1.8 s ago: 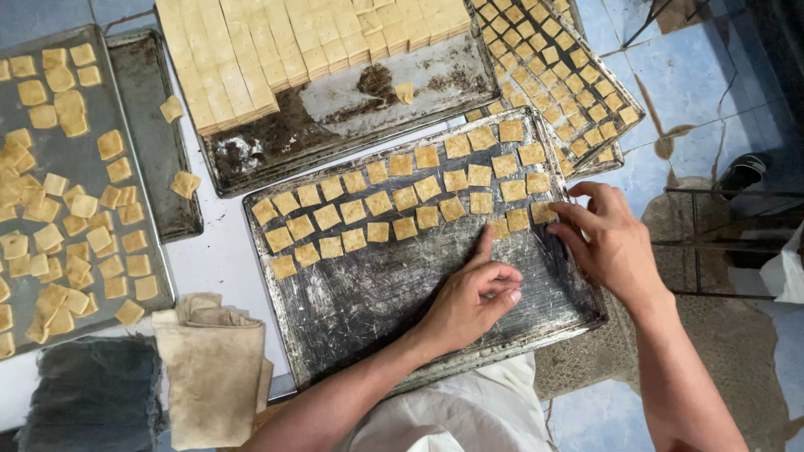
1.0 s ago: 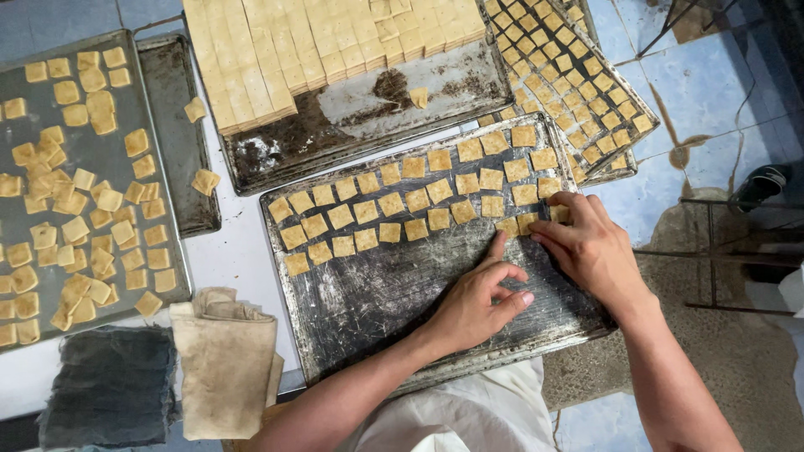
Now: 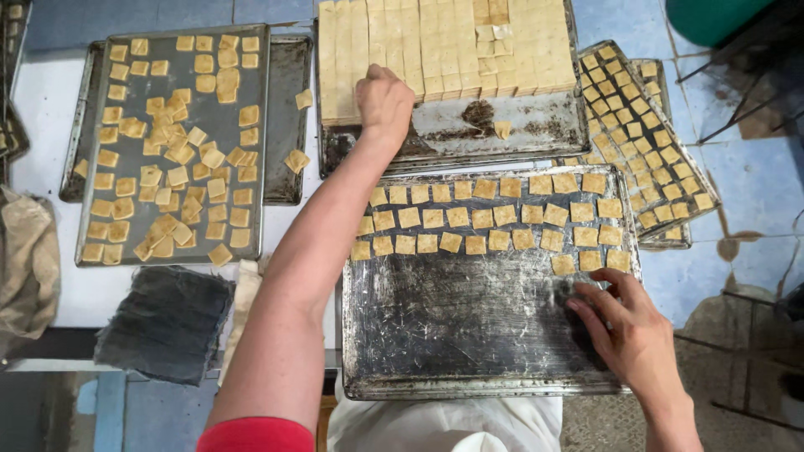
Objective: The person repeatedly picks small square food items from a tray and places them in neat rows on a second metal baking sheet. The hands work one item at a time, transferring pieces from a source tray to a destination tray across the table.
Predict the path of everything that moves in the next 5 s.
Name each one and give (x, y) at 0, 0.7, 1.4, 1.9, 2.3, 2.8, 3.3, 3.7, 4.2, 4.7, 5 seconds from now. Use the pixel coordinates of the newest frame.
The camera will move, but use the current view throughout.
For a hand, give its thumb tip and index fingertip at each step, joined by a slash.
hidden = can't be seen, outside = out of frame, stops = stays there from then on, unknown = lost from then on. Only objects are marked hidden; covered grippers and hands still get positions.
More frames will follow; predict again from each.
dough square: hidden hidden hidden hidden hidden hidden hidden hidden (439, 307) (450, 277) (450, 277)
small stack of dough squares: hidden (398, 290) (347, 312) (368, 312) (371, 319) (383, 321) (387, 318) (404, 320) hidden hidden hidden
left hand: (385, 98)/(382, 94) (385, 292)/(394, 286) (335, 308)/(341, 306) (348, 309)/(361, 311) (358, 309)/(372, 311) (368, 312)/(378, 314) (377, 314)/(385, 319) (398, 314)/(405, 318) (426, 320)/(432, 318) (447, 328)/(455, 328) (449, 313)/(455, 316)
right hand: (578, 305)/(581, 287) (411, 295)/(402, 276) (362, 285)/(356, 275) (382, 293)/(379, 274) (384, 330)/(379, 320) (389, 322)/(380, 308) (403, 281)/(399, 271) (428, 296)/(427, 273) (453, 311)/(452, 304) (482, 302)/(480, 282) (483, 293)/(479, 276)

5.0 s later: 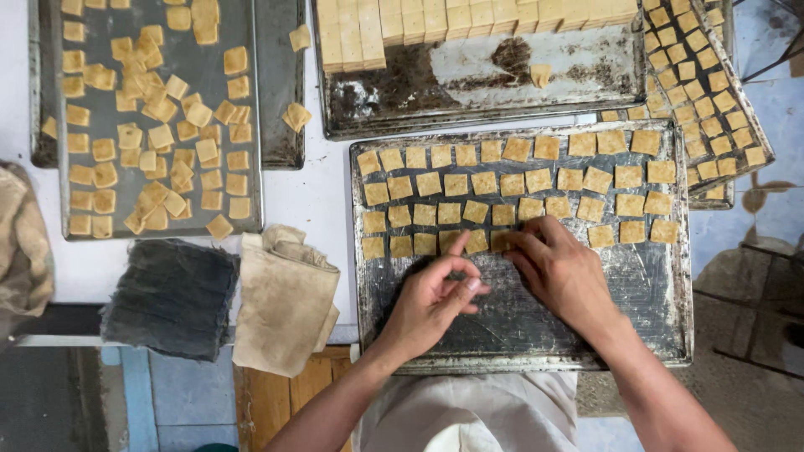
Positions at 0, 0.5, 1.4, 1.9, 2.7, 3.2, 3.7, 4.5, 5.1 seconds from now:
dough square: hidden hidden hidden (495, 302) (517, 240) stops
small stack of dough squares: hidden hidden (495, 266) (482, 277) (527, 283) (517, 288) (492, 294) (403, 300) (327, 311)
left hand: (474, 280)/(478, 282) (394, 55)/(368, 26) (481, 265)/(487, 263) (470, 270)/(476, 274) (509, 276)/(516, 280) (503, 277)/(510, 283) (476, 284)/(482, 290) (389, 295)/(397, 298) (310, 314)/(321, 307)
right hand: (508, 257)/(504, 239) (522, 281)/(526, 261) (508, 272)/(508, 250) (508, 308)/(502, 293) (547, 284)/(546, 259) (570, 253)/(575, 241) (597, 252)/(600, 236) (414, 310)/(403, 286) (370, 293)/(344, 280)

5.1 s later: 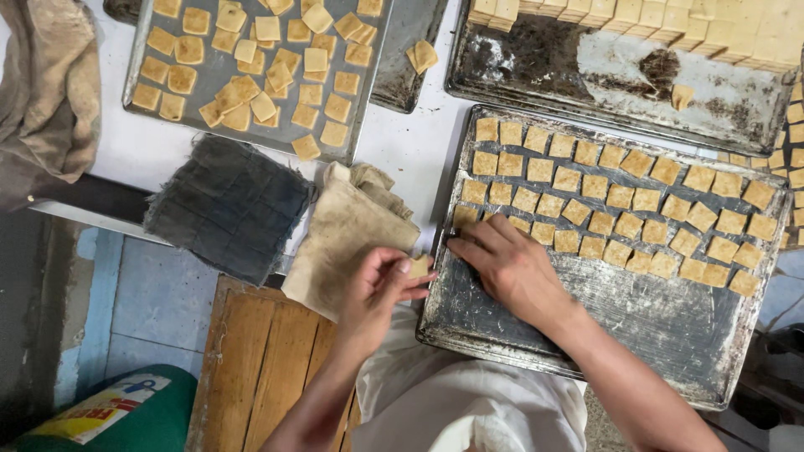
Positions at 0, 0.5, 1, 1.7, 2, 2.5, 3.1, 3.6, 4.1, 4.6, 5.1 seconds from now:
dough square: hidden hidden hidden hidden hidden hidden (541, 320) (544, 275) stops
dough square: hidden hidden hidden hidden hidden hidden hidden hidden (551, 334) (596, 287) (601, 291)
small stack of dough squares: hidden hidden hidden hidden hidden (581, 247) (529, 284) (531, 300) (543, 313) (563, 311) (597, 326)
left hand: (403, 263)/(410, 260) (470, 275)/(460, 260) (466, 261)/(470, 241) (522, 18)/outside (502, 5)/(501, 1) (569, 244)/(574, 231) (517, 280)/(520, 276) (520, 295)/(522, 296) (530, 294)/(538, 302) (557, 312)/(558, 306) (586, 327)/(587, 318)
right hand: (475, 263)/(455, 241) (498, 278)/(496, 265) (517, 276)/(523, 256) (556, 292)/(565, 272) (578, 300)/(589, 281) (588, 288)/(612, 248) (559, 328)/(555, 313) (579, 288)/(586, 272) (570, 340)/(565, 327) (607, 297)/(614, 290) (633, 332)/(639, 311)

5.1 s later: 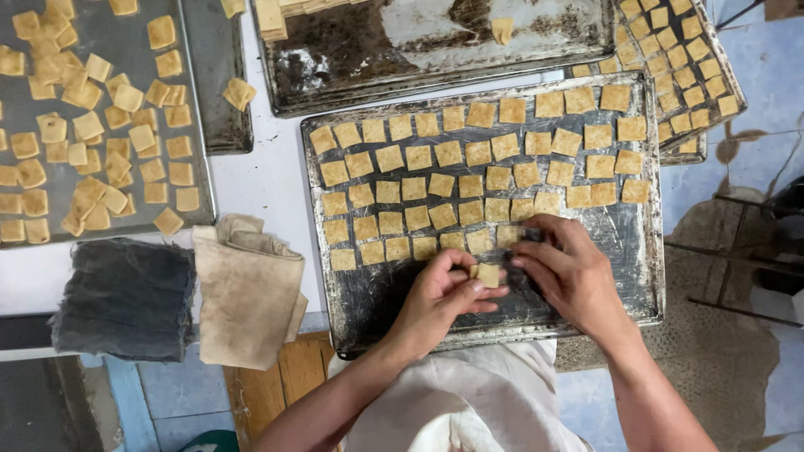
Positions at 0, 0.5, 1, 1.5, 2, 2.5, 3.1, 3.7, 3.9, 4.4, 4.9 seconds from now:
dough square: hidden hidden hidden hidden hidden (533, 291) (595, 231) (598, 222) stops
small stack of dough squares: hidden hidden hidden hidden (506, 248) (527, 268) (563, 277) (582, 276) (547, 275) (456, 288) (383, 300)
left hand: (476, 280)/(479, 269) (525, 297)/(521, 293) (339, 126)/(326, 90) (255, 0)/outside (497, 240)/(499, 233) (514, 259)/(517, 263) (565, 280)/(564, 280) (575, 274)/(577, 275) (538, 274)/(545, 271) (445, 281)/(454, 283) (381, 304)/(395, 294)
right hand: (516, 269)/(512, 247) (558, 239)/(558, 227) (575, 245)/(577, 224) (599, 253)/(605, 228) (536, 277)/(541, 238) (554, 299)/(559, 286) (629, 229)/(631, 213) (630, 254)/(641, 225) (565, 289)/(564, 261) (474, 301)/(458, 291) (396, 320)/(389, 297)

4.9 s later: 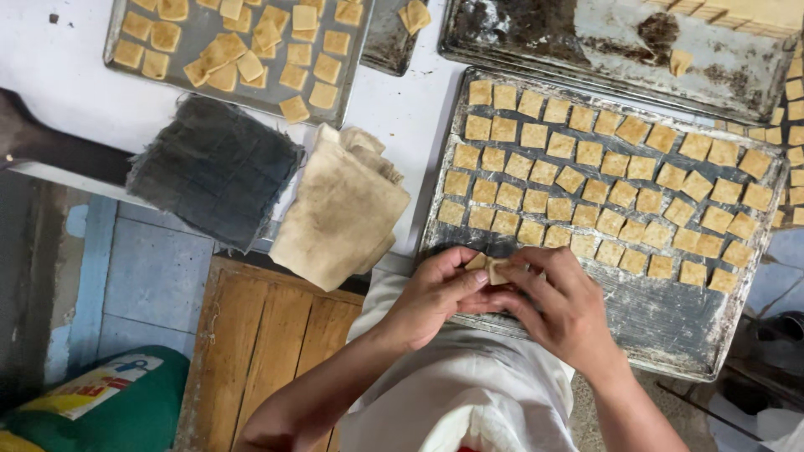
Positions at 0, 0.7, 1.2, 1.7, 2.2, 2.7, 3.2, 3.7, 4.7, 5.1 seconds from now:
dough square: hidden (449, 271) (443, 243) (444, 236) stops
dough square: hidden hidden hidden hidden (504, 263) (498, 252) (503, 255) (505, 246) (494, 250) (494, 250)
dough square: hidden hidden hidden hidden (452, 281) (458, 280) (505, 276) (522, 254) stops
small stack of dough squares: (489, 269) (415, 276) (421, 271) (436, 275) hidden hidden hidden hidden hidden hidden
left hand: (481, 272)/(492, 269) (408, 282)/(414, 273) (412, 280)/(420, 271) (430, 282)/(436, 275) (468, 293)/(459, 284) (460, 288)/(456, 279) (497, 295)/(489, 282) (488, 259)/(509, 242) (634, 157)/(646, 127) outside
right hand: (501, 292)/(507, 267) (462, 265)/(461, 257) (449, 266)/(447, 245) (479, 256)/(485, 246) (499, 274)/(507, 261) (506, 271)/(512, 243) (516, 286)/(517, 275) (540, 274)/(533, 243) (622, 306)/(643, 278) (670, 342)/(694, 316)

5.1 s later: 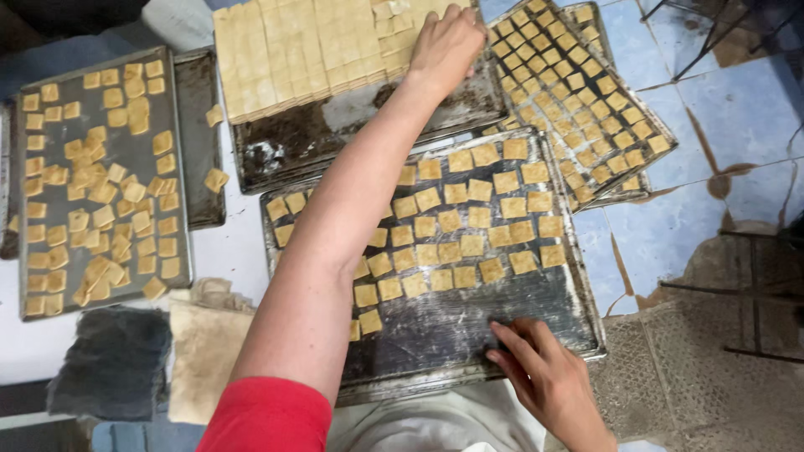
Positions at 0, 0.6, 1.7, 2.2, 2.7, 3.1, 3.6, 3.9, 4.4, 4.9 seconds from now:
dough square: hidden hidden hidden hidden (390, 346) (396, 327) stops
dough square: hidden hidden hidden hidden hidden hidden hidden (408, 380) (416, 328) (416, 328)
dough square: hidden hidden hidden hidden hidden hidden hidden hidden (388, 370) (463, 330)
small stack of dough squares: hidden (468, 29) (382, 343) (369, 350) (375, 357) (371, 362) (373, 369) (371, 363) hidden hidden
left hand: (466, 54)/(474, 31) (465, 42)/(463, 39) (384, 357)/(394, 330) (375, 367)/(383, 333) (367, 370)/(375, 340) (358, 371)/(373, 349) (365, 364)/(381, 358) (356, 359)/(372, 357) (373, 369)/(387, 365) (429, 377)/(438, 378)
right hand: (495, 356)/(498, 325) (513, 356)/(517, 324) (395, 369)/(384, 355) (376, 366)/(371, 355) (374, 350)/(373, 345) (382, 355)/(380, 333) (386, 375)/(375, 361) (412, 379)/(404, 370) (427, 330)/(426, 318) (472, 338)/(473, 318)

